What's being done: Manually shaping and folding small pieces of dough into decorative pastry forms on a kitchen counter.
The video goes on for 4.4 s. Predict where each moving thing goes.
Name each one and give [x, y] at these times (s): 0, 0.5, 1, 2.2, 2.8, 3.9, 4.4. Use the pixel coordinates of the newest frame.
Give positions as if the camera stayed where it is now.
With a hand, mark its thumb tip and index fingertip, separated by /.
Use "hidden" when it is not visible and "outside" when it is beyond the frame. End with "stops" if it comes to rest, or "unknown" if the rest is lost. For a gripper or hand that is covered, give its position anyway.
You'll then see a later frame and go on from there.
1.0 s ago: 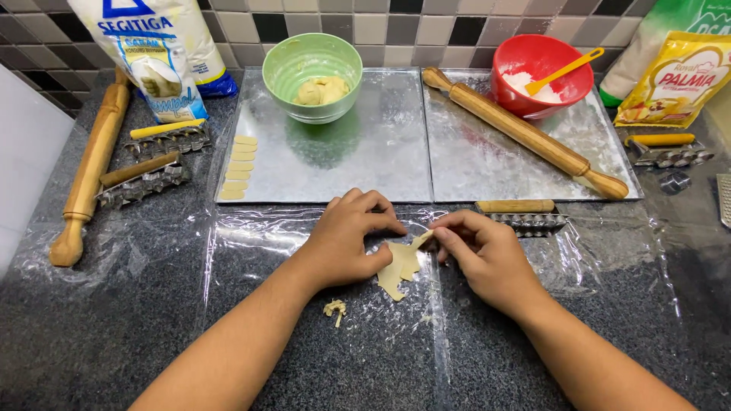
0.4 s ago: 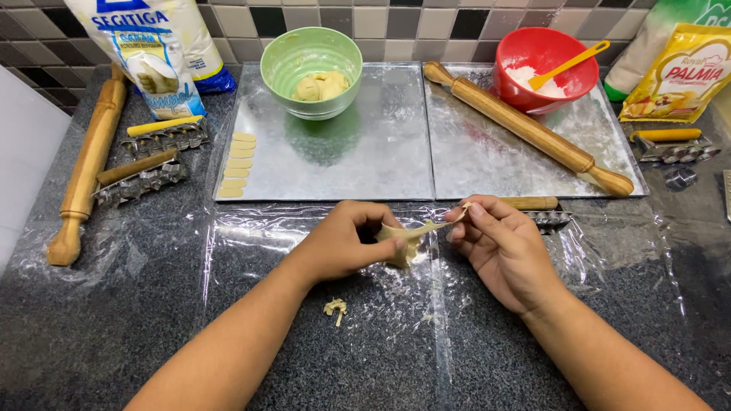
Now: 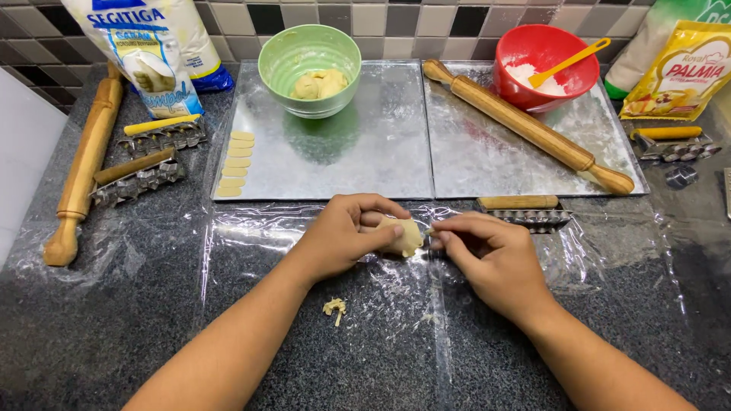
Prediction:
flat piece of dough: [402, 236] [419, 233] [395, 218] [396, 216] [404, 267] [413, 278] [406, 264]
small clump of dough scraps: [335, 308] [335, 308] [335, 308] [328, 305] [315, 336] stops
left hand: [399, 229]/[406, 214] [416, 229]/[425, 197] [389, 208]/[395, 184] [395, 212]/[395, 182] [420, 253]/[434, 217] [416, 276]/[422, 227] [397, 257]/[407, 233]
right hand: [440, 235]/[434, 227] [440, 237]/[440, 221] [421, 246]/[424, 221] [325, 312]/[329, 305] [416, 249]/[434, 175] [420, 260]/[416, 258] [413, 249]/[411, 241]

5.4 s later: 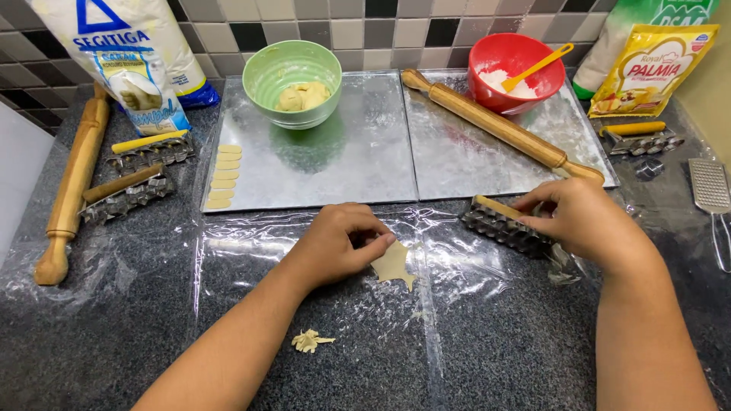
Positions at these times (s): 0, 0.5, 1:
flat piece of dough: [393, 264] [379, 253] [379, 253]
metal pastry cutter with wooden handle: [506, 225] [445, 256] [440, 262]
left hand: [391, 241]/[389, 243] [397, 277]/[407, 233] [391, 280]/[391, 248]
right hand: [515, 222]/[514, 212] [443, 266]/[449, 250] [441, 269]/[447, 252]

